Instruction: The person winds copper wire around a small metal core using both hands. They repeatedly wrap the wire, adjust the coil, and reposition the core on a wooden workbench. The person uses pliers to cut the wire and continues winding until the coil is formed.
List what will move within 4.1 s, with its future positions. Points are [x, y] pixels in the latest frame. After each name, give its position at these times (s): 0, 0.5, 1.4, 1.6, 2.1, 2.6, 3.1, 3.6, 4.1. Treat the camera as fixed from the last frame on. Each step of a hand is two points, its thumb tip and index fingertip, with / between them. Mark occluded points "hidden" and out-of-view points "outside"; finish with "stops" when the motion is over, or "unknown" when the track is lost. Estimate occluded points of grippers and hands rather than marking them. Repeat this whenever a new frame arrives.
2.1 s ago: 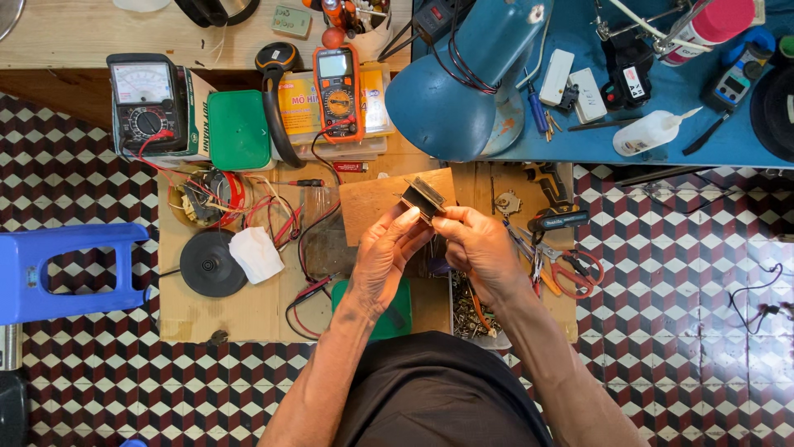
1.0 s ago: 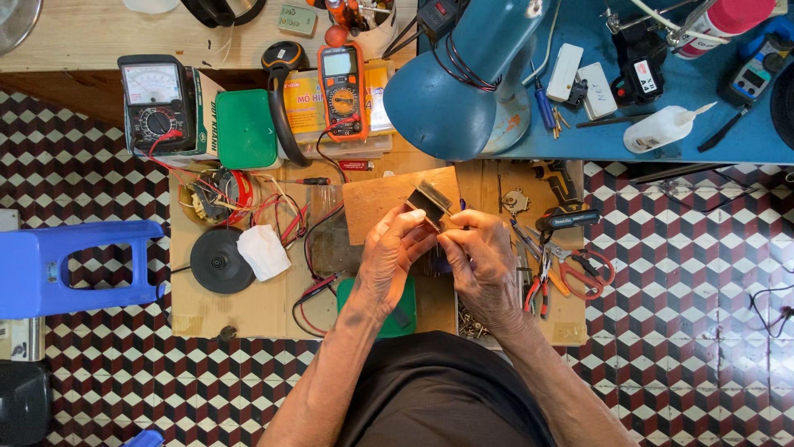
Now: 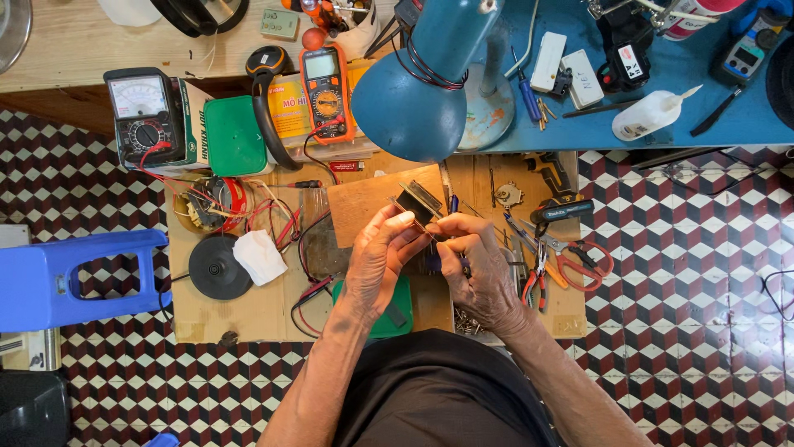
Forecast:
small black transformer bobbin core: [418, 204] [422, 203] [421, 196] [420, 197] [416, 204] [412, 213] [411, 222] [439, 281] [425, 260]
thin copper wire: [428, 231] [428, 229] [439, 224] [439, 225] [430, 222] [424, 225] [425, 231] [433, 243] [419, 258]
left hand: [405, 217]/[413, 202] [407, 215]/[419, 197] [405, 210]/[418, 193] [402, 210]/[418, 193] [395, 212]/[409, 193] [390, 220]/[411, 217] [388, 227]/[410, 219] [420, 289]/[429, 241] [427, 274]/[418, 247]
right hand: [442, 249]/[447, 243] [443, 248]/[449, 245] [446, 240]/[446, 243] [444, 240]/[445, 243] [437, 229]/[439, 239] [431, 232]/[435, 238] [431, 234]/[435, 239] [438, 233]/[443, 244] [424, 256]/[421, 262]

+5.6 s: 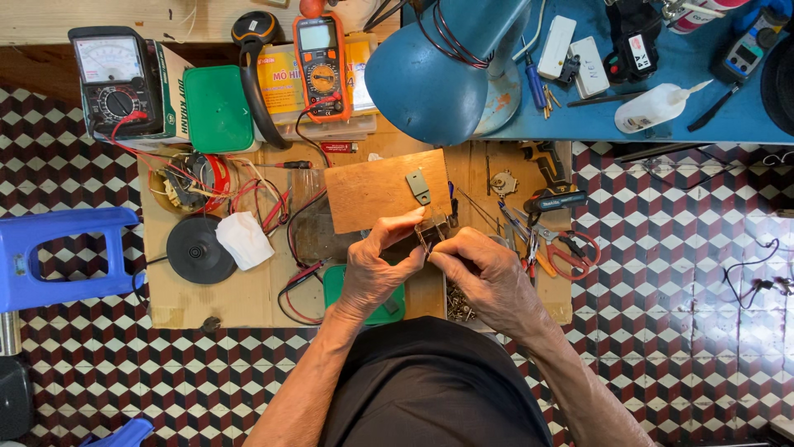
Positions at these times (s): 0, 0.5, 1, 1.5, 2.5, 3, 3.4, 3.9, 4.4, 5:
small black transformer bobbin core: [433, 232] [442, 233] [440, 228] [436, 224] [430, 221] [429, 221] [421, 217] [420, 214] [416, 220] [415, 232]
thin copper wire: [427, 248] [435, 248] [433, 247] [434, 250] [435, 251] [432, 253] [436, 249] [440, 234] [438, 232] [436, 226]
left hand: [426, 251]/[417, 220] [431, 256]/[426, 227] [426, 251]/[426, 224] [418, 237]/[424, 218] [412, 229]/[426, 216] [411, 227]/[426, 216] [395, 221]/[419, 218] [394, 218]/[419, 216] [392, 221]/[417, 217] [398, 236]/[423, 236]
right hand: [436, 263]/[436, 263] [446, 258]/[445, 262] [440, 261]/[442, 260] [444, 260]/[444, 260] [442, 263]/[445, 260] [440, 265]/[441, 262] [444, 261]/[441, 264] [447, 239]/[441, 247] [449, 232]/[441, 240] [442, 232]/[438, 237]

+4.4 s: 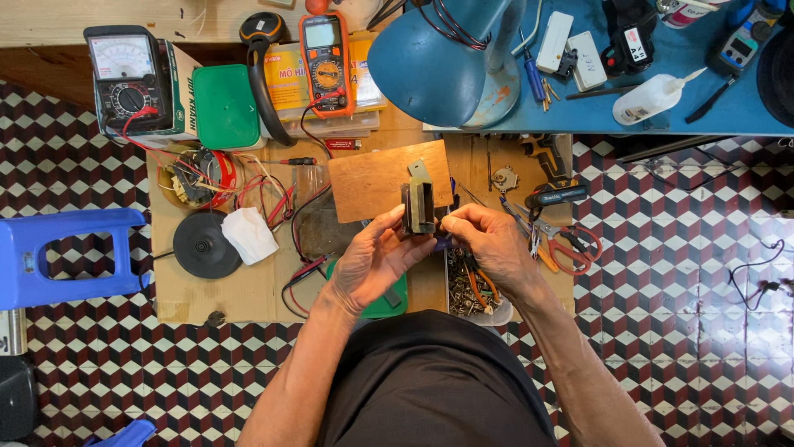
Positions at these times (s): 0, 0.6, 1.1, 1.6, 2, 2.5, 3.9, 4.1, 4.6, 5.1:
small black transformer bobbin core: [418, 209] [417, 223] [420, 228] [424, 223] [422, 211] [428, 215] [425, 211] [425, 212] [428, 224] [430, 226]
thin copper wire: [439, 221] [437, 215] [435, 217] [437, 212] [438, 206] [438, 197] [444, 194] stops
left hand: [395, 209]/[419, 206] [401, 228]/[425, 227] [406, 229]/[433, 227] [400, 211]/[408, 203] [426, 220]/[433, 209] [423, 212]/[433, 217] [419, 206]/[423, 212] [421, 210]/[426, 211] [429, 231]/[425, 218] [432, 237]/[428, 218]
right hand: [449, 219]/[442, 229] [443, 220]/[439, 226] [441, 219]/[437, 226] [444, 215]/[445, 218] [437, 206]/[440, 204] [448, 199]/[448, 190] [453, 195]/[458, 188] [453, 195]/[458, 188] [450, 194]/[459, 192] [454, 192]/[463, 192]

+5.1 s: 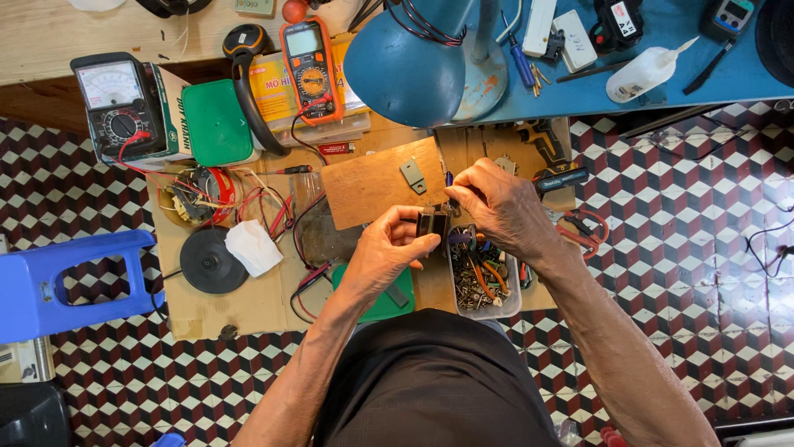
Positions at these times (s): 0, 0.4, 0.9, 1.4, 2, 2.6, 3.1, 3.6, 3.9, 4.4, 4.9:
left hand: [435, 239]/[429, 219] [436, 246]/[432, 219] [431, 255]/[433, 222] [432, 253]/[437, 219] [443, 247]/[438, 220] stops
right hand: [453, 191]/[462, 190] [452, 201]/[462, 198] [454, 206]/[464, 204] [453, 199]/[462, 197] [449, 202]/[457, 204] stops

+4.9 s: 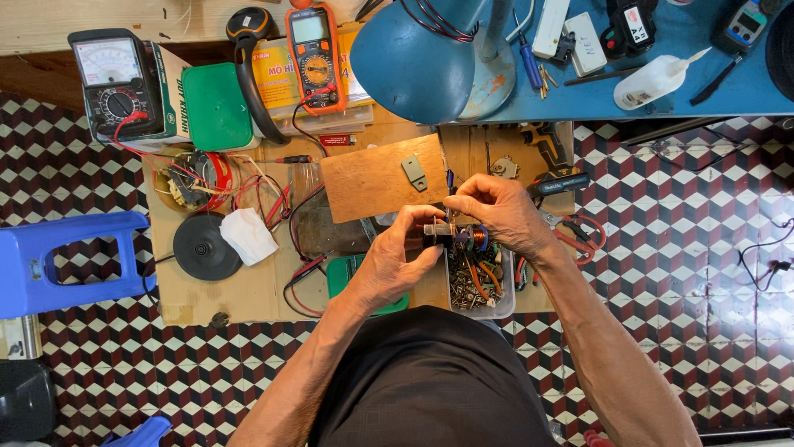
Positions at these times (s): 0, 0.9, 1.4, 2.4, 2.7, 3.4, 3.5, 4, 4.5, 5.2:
small black transformer bobbin core: [438, 232] [438, 236] [438, 236] [449, 241] [451, 243] [453, 244] [452, 243] [453, 245] [452, 242] [442, 207]
thin copper wire: [448, 211] [447, 214] [446, 214] [453, 221] [455, 217] [452, 215] [454, 215] [457, 217] [455, 220] [442, 187]
left hand: [440, 249]/[439, 219] [439, 256]/[443, 223] [442, 256]/[444, 221] [451, 261]/[444, 228] [452, 263]/[446, 231] [454, 266]/[450, 233] [454, 262]/[448, 231] [453, 265]/[451, 236] [458, 263]/[451, 233] [450, 224]/[438, 195]
right hand: [452, 201]/[455, 206] [451, 203]/[454, 210] [452, 202]/[454, 208] [455, 205]/[456, 216] [460, 199]/[459, 208] [456, 198]/[460, 206] [458, 198]/[462, 206] [464, 200]/[465, 209] [453, 203]/[453, 214] [444, 172]/[447, 182]

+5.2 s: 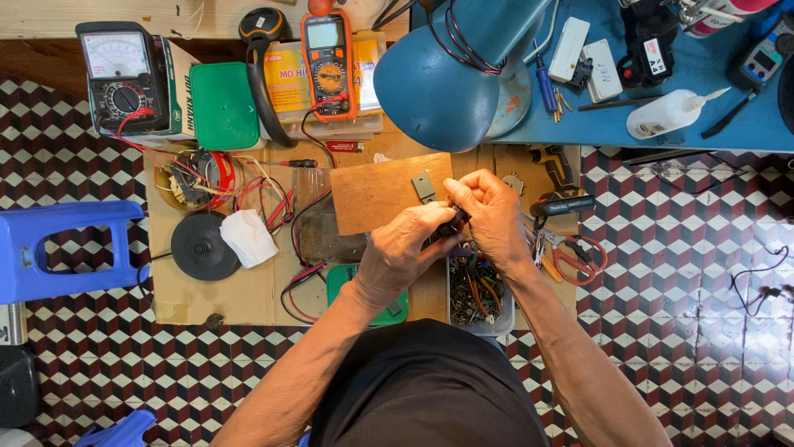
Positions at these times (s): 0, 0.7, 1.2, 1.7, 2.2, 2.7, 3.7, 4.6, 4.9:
small black transformer bobbin core: [452, 223] [456, 215] [457, 216] [454, 226] [455, 220] [457, 222] [431, 230] [446, 230] [450, 230]
thin copper wire: [449, 199] [450, 193] [451, 193] [457, 199] [466, 199] [468, 207] [469, 211] [463, 229] [467, 229]
left hand: [458, 240]/[449, 211] [458, 232]/[452, 201] [456, 233]/[454, 202] [464, 238]/[450, 206] [471, 231]/[458, 205] [471, 231]/[459, 215] [449, 227]/[432, 218] [458, 239]/[434, 205] [464, 242]/[441, 208]
right hand: [452, 185]/[455, 194] [453, 181]/[454, 190] [453, 180]/[456, 190] [461, 182]/[461, 190] [472, 184]/[473, 192] [477, 186]/[476, 195] [489, 198]/[494, 182] [469, 234]/[471, 228] [471, 237]/[473, 230]

